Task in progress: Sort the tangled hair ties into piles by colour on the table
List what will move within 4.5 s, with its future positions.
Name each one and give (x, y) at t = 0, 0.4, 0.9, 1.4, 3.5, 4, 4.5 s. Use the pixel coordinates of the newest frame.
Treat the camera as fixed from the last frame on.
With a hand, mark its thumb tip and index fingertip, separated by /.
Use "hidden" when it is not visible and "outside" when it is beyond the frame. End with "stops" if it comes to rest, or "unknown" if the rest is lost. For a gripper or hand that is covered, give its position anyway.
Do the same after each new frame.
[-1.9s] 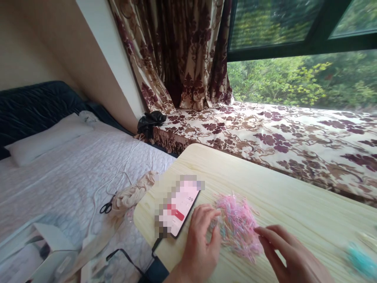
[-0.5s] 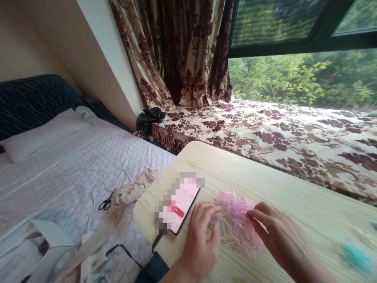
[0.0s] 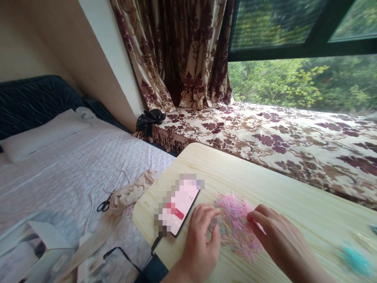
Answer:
right hand: (250, 216)/(249, 225) (253, 220)/(246, 225) (252, 219)/(248, 226) (254, 221)/(252, 225) (252, 255)/(245, 255) (246, 252)/(239, 252) unknown

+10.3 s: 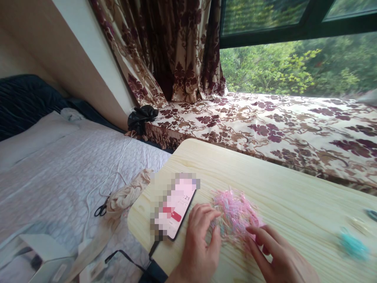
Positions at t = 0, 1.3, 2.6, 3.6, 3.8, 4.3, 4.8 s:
left hand: (213, 225)/(222, 215) (214, 224)/(220, 215) (240, 250)/(249, 233) (225, 243)/(233, 235) (228, 249)/(238, 250) (234, 254)/(242, 253) (238, 264)/(248, 266)

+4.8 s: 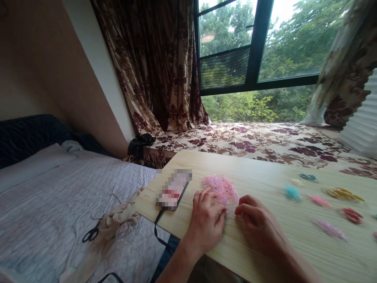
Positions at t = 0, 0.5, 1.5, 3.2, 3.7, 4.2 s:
left hand: (221, 211)/(227, 211) (222, 212)/(225, 210) (210, 201)/(217, 196) unknown
right hand: (243, 211)/(234, 214) (242, 217)/(231, 211) (240, 216)/(231, 213) (223, 220)/(223, 210) (220, 217)/(222, 212) (223, 217)/(225, 217)

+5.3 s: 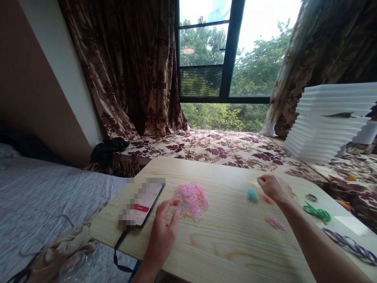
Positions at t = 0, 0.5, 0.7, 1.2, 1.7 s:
left hand: (177, 208)/(179, 202) (174, 209)/(178, 201) (173, 209)/(178, 200) (176, 211)/(181, 202) (183, 217)/(190, 203)

